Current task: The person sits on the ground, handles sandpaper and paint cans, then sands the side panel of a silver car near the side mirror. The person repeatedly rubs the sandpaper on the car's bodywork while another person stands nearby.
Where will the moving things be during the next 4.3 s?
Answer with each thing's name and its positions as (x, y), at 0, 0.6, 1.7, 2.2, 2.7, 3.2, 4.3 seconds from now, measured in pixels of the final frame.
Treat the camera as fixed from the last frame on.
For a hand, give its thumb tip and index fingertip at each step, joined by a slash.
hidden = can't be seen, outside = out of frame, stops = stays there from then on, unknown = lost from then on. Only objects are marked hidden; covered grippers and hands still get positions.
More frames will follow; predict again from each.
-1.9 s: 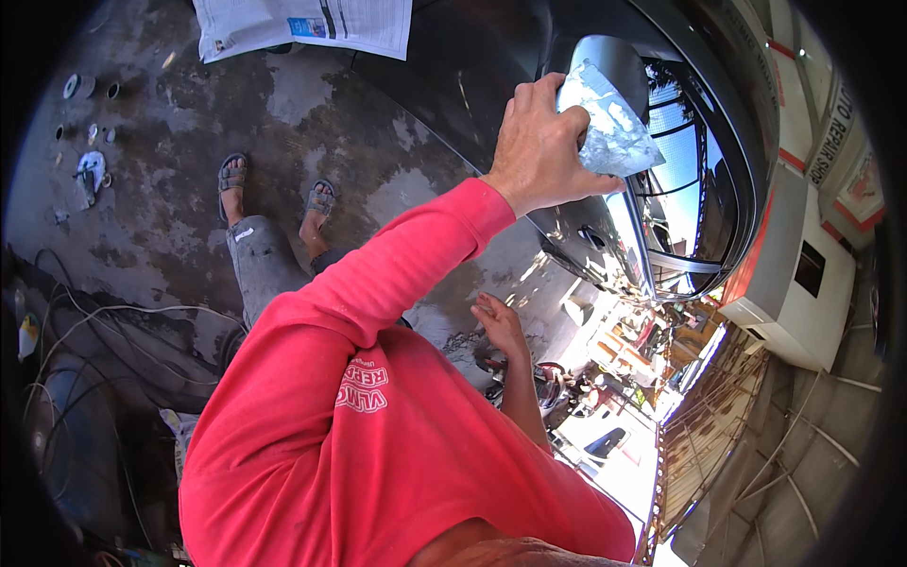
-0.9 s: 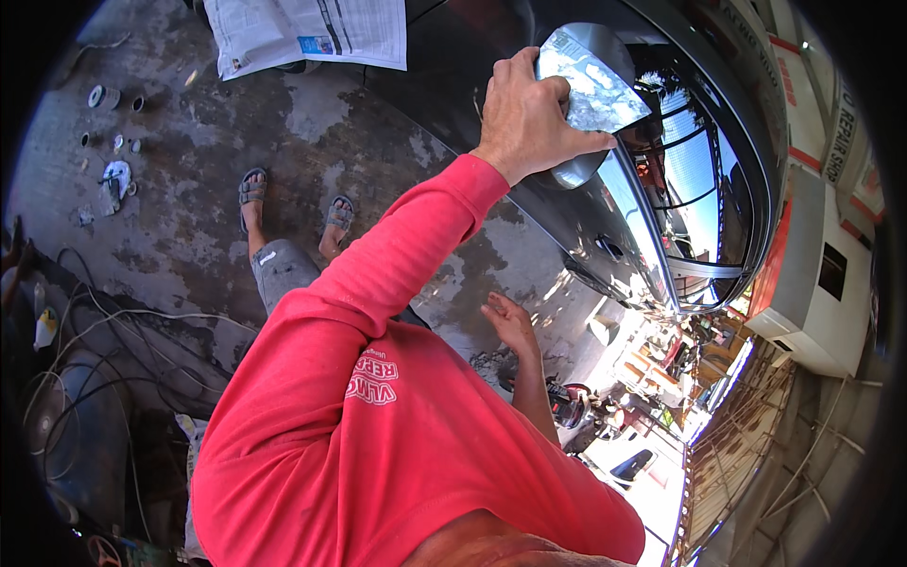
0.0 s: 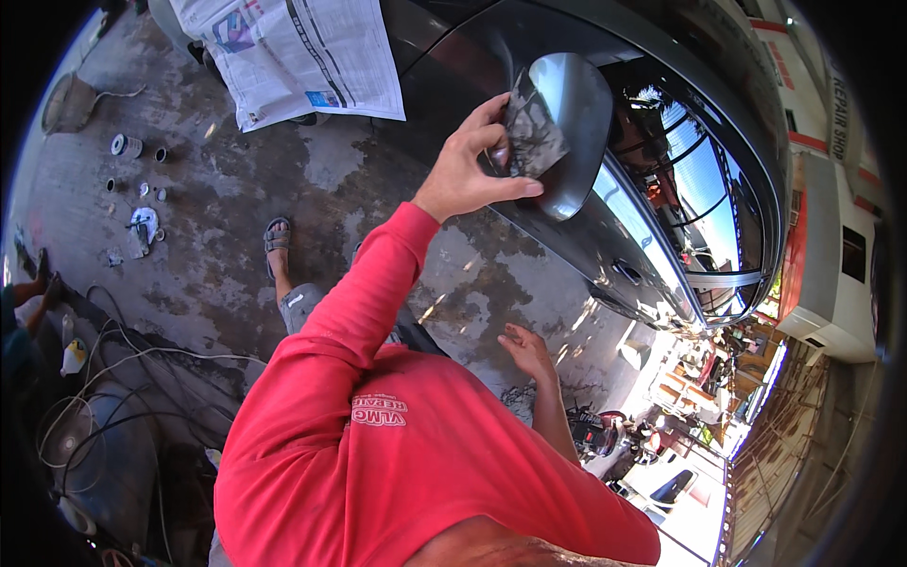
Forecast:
mottled gray paint sample card: (533, 130) (529, 147) outside outside outside stops
left hand: (533, 191)/(496, 166) (518, 202)/(484, 171) (479, 18)/outside (486, 14)/outside (491, 18)/outside (496, 17)/outside (491, 23)/(451, 2)
right hand: (499, 338)/(506, 324) (514, 352)/(522, 338) (510, 352)/(518, 339) (506, 353)/(513, 341) (504, 356)/(512, 342) (502, 355)/(510, 342) (498, 349)/(505, 337)

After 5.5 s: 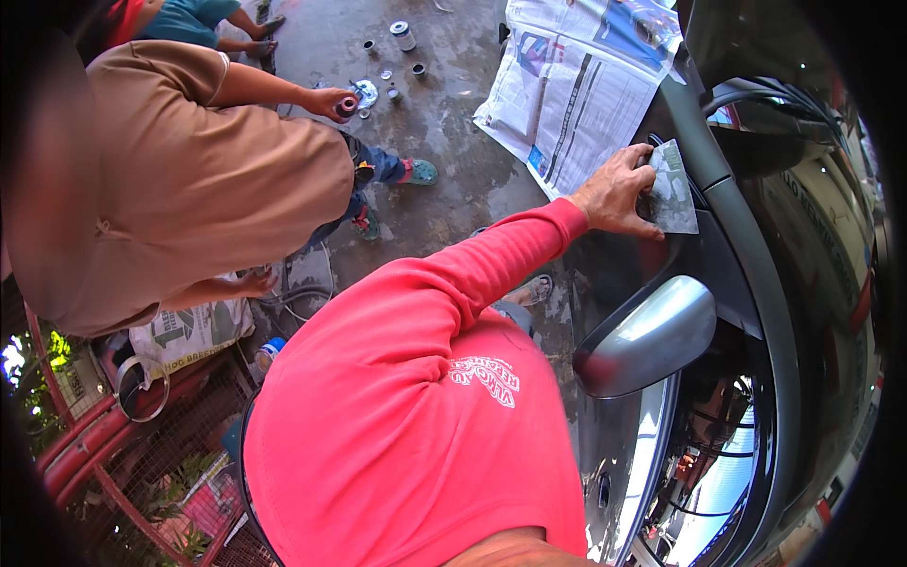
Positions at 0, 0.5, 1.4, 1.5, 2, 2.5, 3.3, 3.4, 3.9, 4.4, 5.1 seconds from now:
mottled gray paint sample card: (670, 189) (681, 191) (680, 200) (678, 202) (678, 184) (700, 198) (720, 199) (720, 199) (701, 204) (708, 200) (561, 86)
left hand: (655, 237)/(647, 188) (664, 238)/(654, 190) (665, 243)/(656, 198) (665, 243)/(656, 199) (663, 232)/(652, 185) (689, 243)/(675, 197) (716, 246)/(698, 196) (715, 246)/(696, 197) (690, 245)/(673, 201) (694, 244)/(683, 200) (559, 129)/(527, 111)
right hand: (559, 393)/(557, 391) (581, 391)/(579, 388) (587, 351)/(585, 350) (587, 350)/(585, 349) (584, 365)/(582, 364) (572, 387)/(570, 388) (570, 397)/(567, 398) (569, 397)/(566, 398) (563, 398)/(557, 403) (571, 402)/(565, 415) (517, 262)/(532, 252)

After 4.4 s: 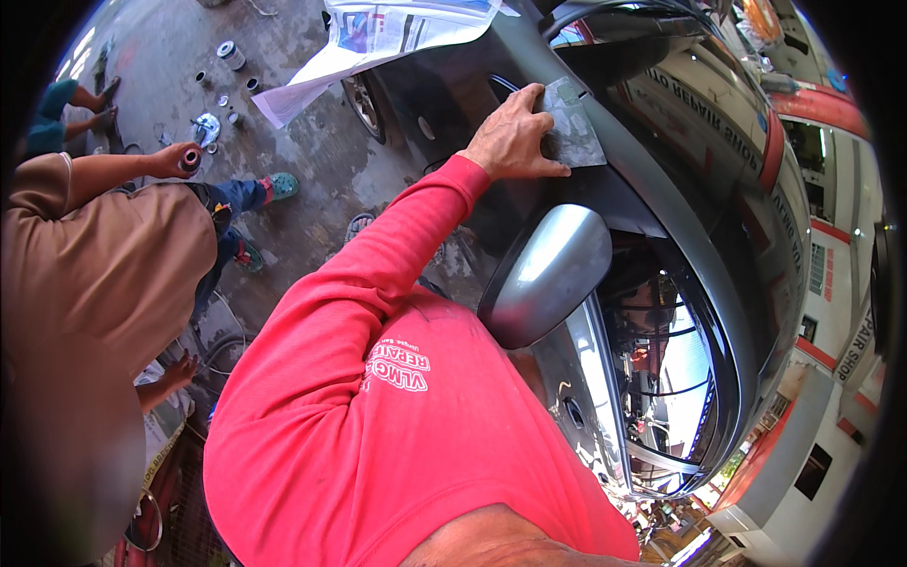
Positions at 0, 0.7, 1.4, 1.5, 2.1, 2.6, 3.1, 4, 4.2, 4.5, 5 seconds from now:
mottled gray paint sample card: (571, 123) (382, 60) (364, 102) (380, 107) (401, 122) (396, 139) (354, 159) (535, 100) (555, 106) (561, 109) (571, 115)
torn newspaper strip: hidden hidden hidden hidden hidden (406, 173) (404, 320) (567, 100) (536, 85) stops
large newspaper sheet: (390, 35) (390, 35) (413, 60) (413, 58) (426, 53) (438, 57) (409, 39) stops
left hand: (567, 170)/(544, 131) (389, 105)/(353, 98) (364, 144)/(337, 135) (374, 149)/(348, 135) (396, 153)/(375, 145) (388, 152)/(382, 159) (355, 185)/(333, 182) (547, 144)/(514, 82) (562, 150)/(533, 89) (563, 153)/(538, 98) (574, 157)/(552, 102)
right hand: (503, 352)/(503, 366) (394, 246)/(407, 229) (399, 145)/(389, 149) (405, 148)/(397, 147) (361, 167)/(373, 158) (404, 178)/(393, 171) (434, 340)/(431, 344) (585, 130)/(586, 127) (583, 134)/(582, 129) (597, 135)/(587, 124) (630, 131)/(593, 125)

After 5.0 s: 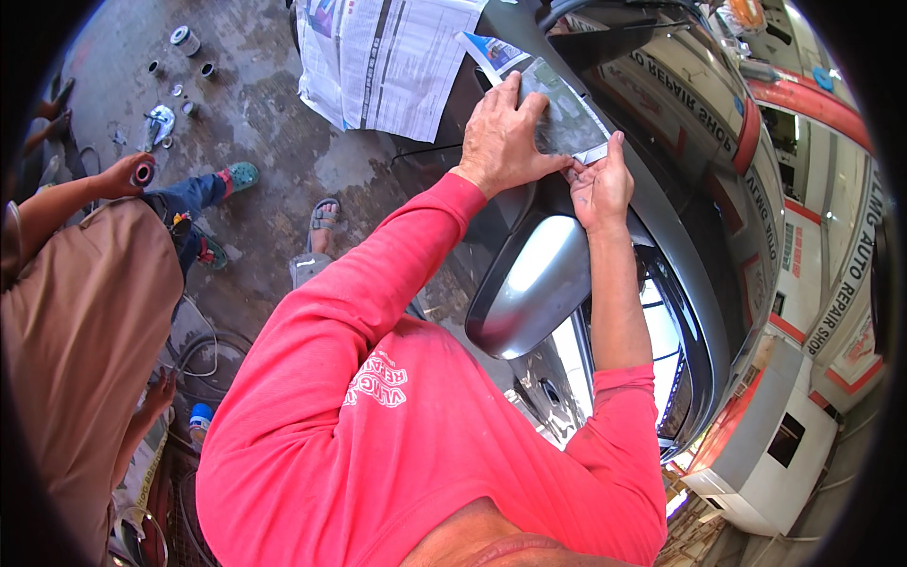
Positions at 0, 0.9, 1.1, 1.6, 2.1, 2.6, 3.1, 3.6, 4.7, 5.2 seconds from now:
torn newspaper strip: (524, 71) (530, 80) (534, 78) (564, 86) (567, 82) (520, 75) (530, 73) (519, 87) (537, 68) (517, 63)
left hand: (562, 157)/(543, 99) (576, 163)/(549, 114) (578, 165)/(550, 118) (581, 142)/(554, 114) (585, 156)/(548, 117) (568, 153)/(539, 95) (573, 164)/(542, 98) (558, 170)/(530, 104) (559, 157)/(534, 88) (552, 152)/(528, 85)
right hand: (621, 132)/(581, 121) (595, 136)/(588, 127) (596, 130)/(589, 126) (595, 126)/(596, 124) (592, 127)/(592, 123) (577, 129)/(581, 118) (577, 121)/(572, 105) (552, 132)/(547, 107) (602, 120)/(576, 109) (604, 132)/(585, 122)

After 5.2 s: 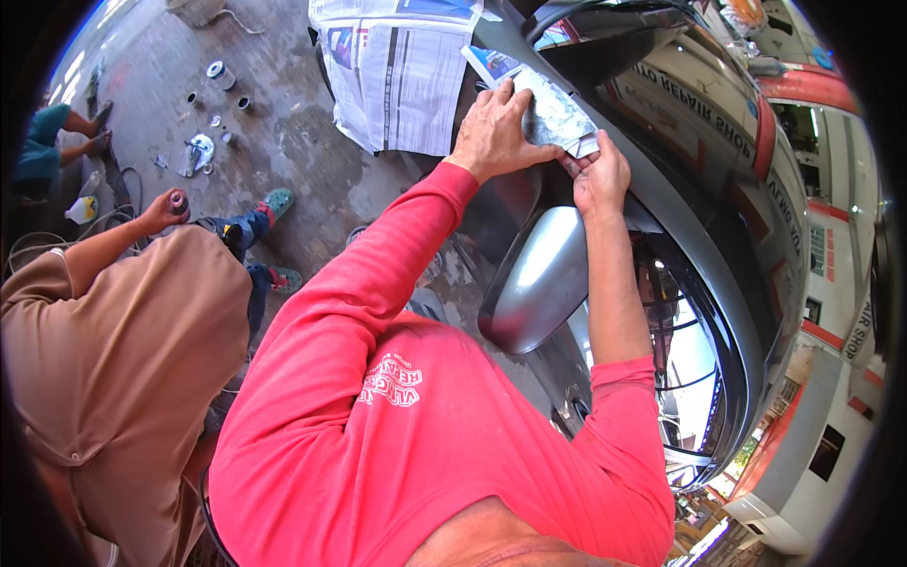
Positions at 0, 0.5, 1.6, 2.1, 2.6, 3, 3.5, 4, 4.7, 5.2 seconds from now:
mottled gray paint sample card: (554, 113) (561, 115) (569, 115) (566, 114) (565, 115) (562, 115) (553, 120) (535, 103) (538, 95) (564, 115)
torn newspaper strip: (516, 78) (521, 78) (536, 79) (525, 79) (520, 77) (518, 79) (530, 86) (520, 77) (532, 71) (519, 77)
left hand: (555, 155)/(526, 96) (565, 159)/(537, 96) (578, 159)/(542, 114) (575, 159)/(539, 111) (574, 158)/(541, 106) (571, 158)/(537, 104) (552, 152)/(528, 97) (534, 138)/(518, 88) (535, 135)/(516, 85) (567, 157)/(538, 102)
right hand: (604, 132)/(586, 126) (607, 136)/(588, 128) (601, 132)/(597, 132) (595, 135)/(593, 135) (592, 134)/(592, 134) (590, 134)/(588, 133) (566, 125)/(562, 121) (550, 119)/(553, 113) (553, 114)/(556, 114) (577, 129)/(576, 122)

